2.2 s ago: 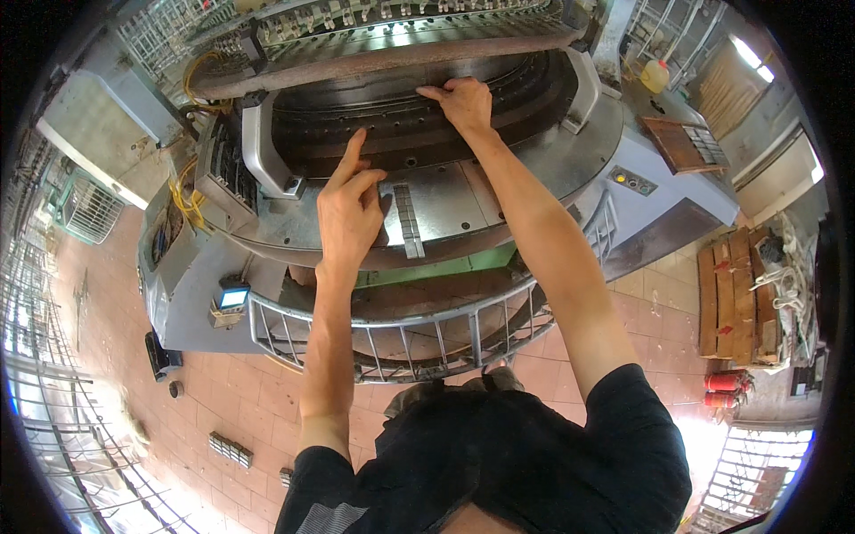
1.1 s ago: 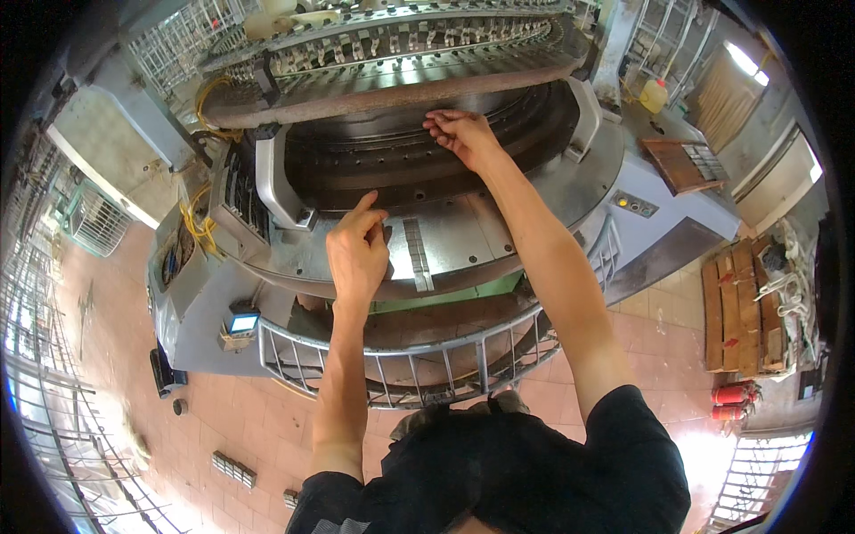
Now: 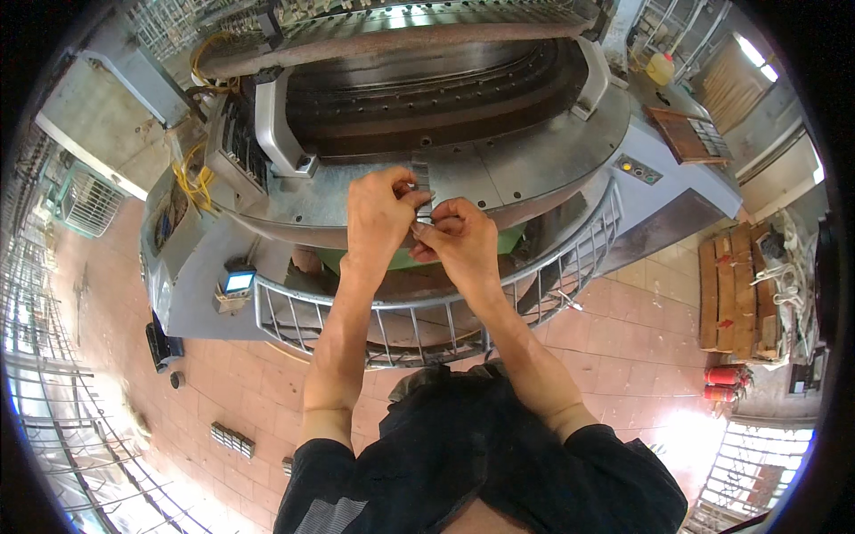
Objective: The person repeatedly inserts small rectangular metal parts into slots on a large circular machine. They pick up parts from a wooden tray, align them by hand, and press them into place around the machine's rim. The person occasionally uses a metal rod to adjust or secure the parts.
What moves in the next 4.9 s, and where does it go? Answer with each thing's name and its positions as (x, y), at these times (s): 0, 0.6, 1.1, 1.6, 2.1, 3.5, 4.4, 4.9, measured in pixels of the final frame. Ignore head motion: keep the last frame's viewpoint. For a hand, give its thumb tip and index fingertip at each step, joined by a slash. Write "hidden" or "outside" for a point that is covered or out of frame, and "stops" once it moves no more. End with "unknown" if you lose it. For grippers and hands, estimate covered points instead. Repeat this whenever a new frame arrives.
bundle of metal knitting needles: (422, 195) (449, 108) (439, 112) hidden hidden hidden (388, 102) (387, 102)
left hand: (419, 190)/(407, 176) (452, 100)/(452, 94) (432, 100)/(429, 98) (433, 102)/(442, 87) (428, 108)/(438, 92) (428, 109)/(444, 93) stops
right hand: (419, 224)/(428, 216) (473, 136)/(472, 124) (466, 117)/(466, 125) (468, 103)/(472, 110) stops

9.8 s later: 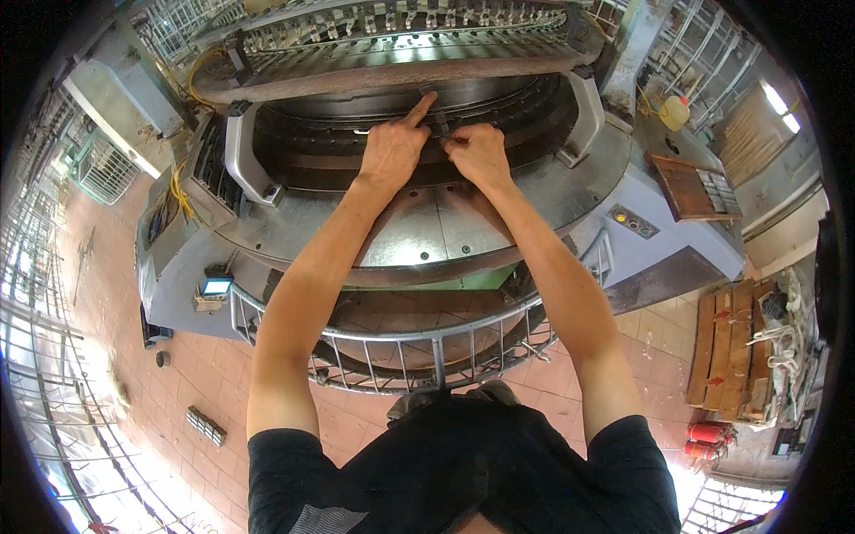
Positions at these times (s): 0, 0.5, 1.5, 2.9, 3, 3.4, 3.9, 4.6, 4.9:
bundle of metal knitting needles: (363, 132) (364, 131) (362, 131) (403, 133) (402, 130) (404, 127) (409, 135) (412, 116) (413, 119)
small batch of knitting needles: (438, 113) (438, 112) (439, 114) (434, 115) (432, 113) (434, 114) (432, 132) (431, 100) (426, 95)
left hand: (405, 141)/(415, 139) (405, 141)/(415, 138) (414, 137)/(415, 140) (387, 130)/(408, 129) (386, 129)/(404, 130) (390, 131)/(397, 133) (393, 136)/(400, 135) (394, 122)/(412, 111) (386, 121)/(404, 111)
right hand: (447, 140)/(451, 143) (446, 140)/(451, 141) (448, 140)/(452, 141) (434, 144)/(444, 148) (433, 142)/(442, 146) (434, 143)/(443, 147) (435, 153)/(444, 153) (430, 122)/(440, 122) (418, 110)/(435, 107)

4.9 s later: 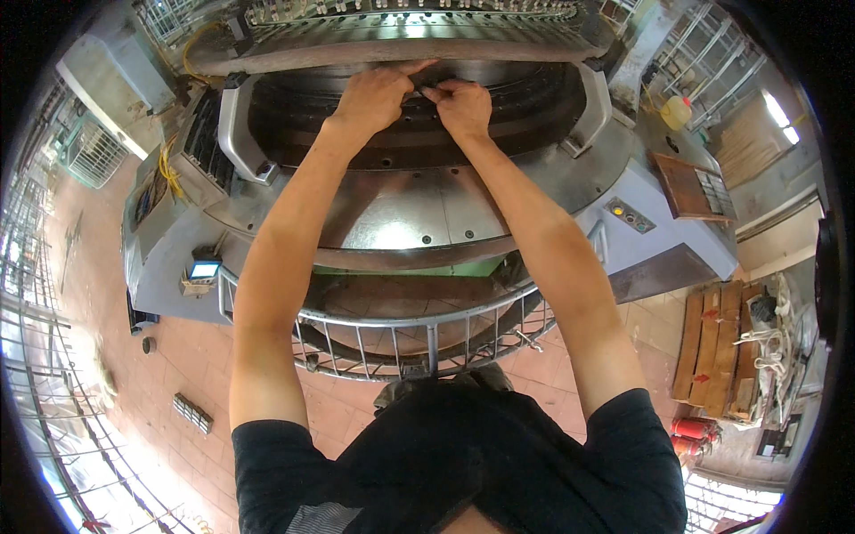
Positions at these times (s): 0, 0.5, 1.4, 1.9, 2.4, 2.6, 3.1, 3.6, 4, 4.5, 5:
bundle of metal knitting needles: (416, 100) (418, 106) (405, 122) (409, 123) (416, 116) (433, 116) (408, 122) hidden hidden hidden hidden
left hand: (388, 101)/(406, 91) (402, 112)/(409, 105) (399, 105)/(400, 102) (401, 107)/(404, 103) (410, 101)/(406, 97) (425, 100)/(420, 96) (427, 105)/(425, 101) (412, 111)/(427, 97) (412, 122)/(433, 106) stops
right hand: (421, 91)/(438, 89) (422, 91)/(452, 99) (426, 85)/(418, 82) (433, 81)/(425, 78) (429, 139)/(436, 142) (444, 138)/(446, 144) (458, 124)/(463, 135) (459, 121)/(463, 132) stops

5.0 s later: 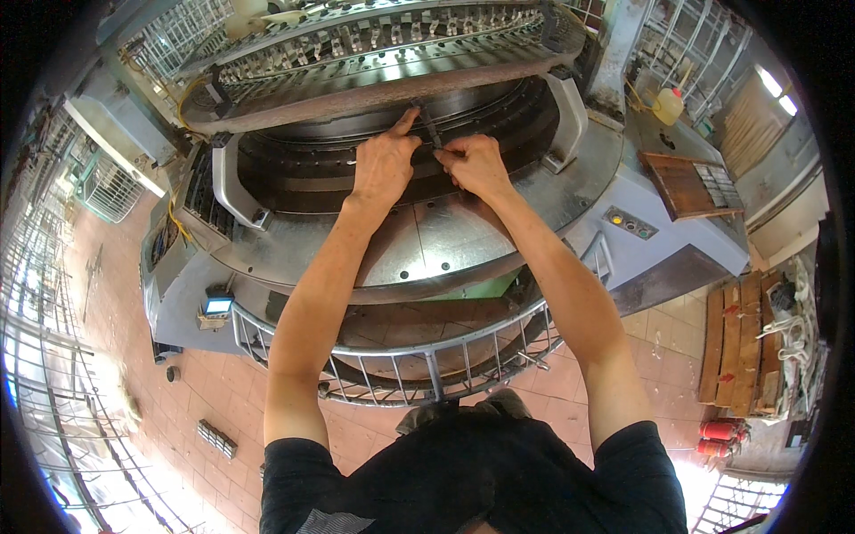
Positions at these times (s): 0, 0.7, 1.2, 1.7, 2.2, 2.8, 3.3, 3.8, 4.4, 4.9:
bundle of metal knitting needles: hidden hidden hidden hidden hidden hidden (347, 157) (336, 166) (403, 144) hidden
left hand: (395, 160)/(415, 142) (394, 163)/(414, 145) (394, 162)/(414, 145) (397, 159)/(413, 148) (399, 156)/(415, 147) (396, 160)/(416, 144) (392, 150)/(403, 143) (386, 152)/(421, 116) (392, 145)/(424, 118) (387, 144)/(421, 111)

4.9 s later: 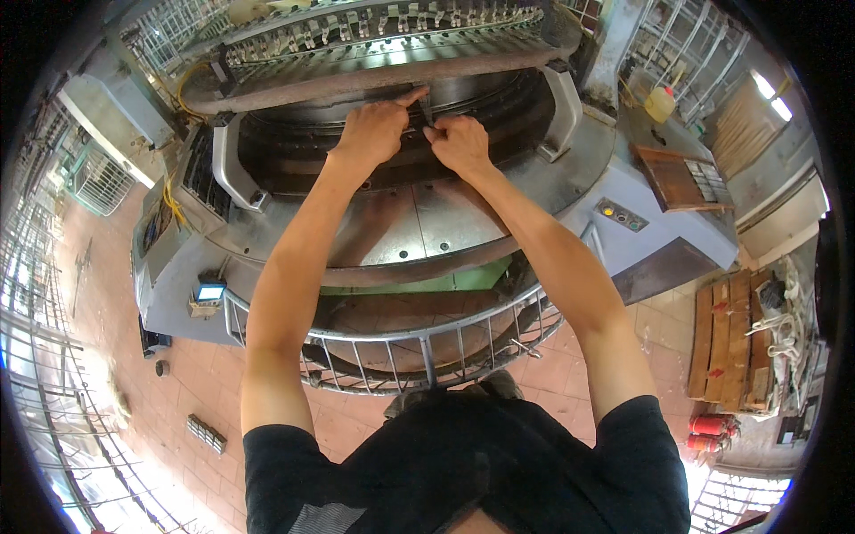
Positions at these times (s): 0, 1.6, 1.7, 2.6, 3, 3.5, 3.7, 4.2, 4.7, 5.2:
bundle of metal knitting needles: hidden (403, 160) (404, 159) (390, 131) (403, 125) (414, 138) (418, 116) hidden hidden hidden
left hand: (386, 130)/(421, 99) (407, 137)/(414, 129) (407, 138)/(413, 131) (381, 119)/(384, 113) (405, 120)/(403, 114) (408, 121)/(407, 119) (412, 129)/(418, 117) (407, 143)/(421, 125) stops
right hand: (427, 129)/(435, 130) (410, 104)/(413, 117) (413, 106)/(412, 112) (405, 127)/(410, 137) (420, 153)/(422, 150) (444, 138)/(448, 147) (449, 134)/(453, 141) stops

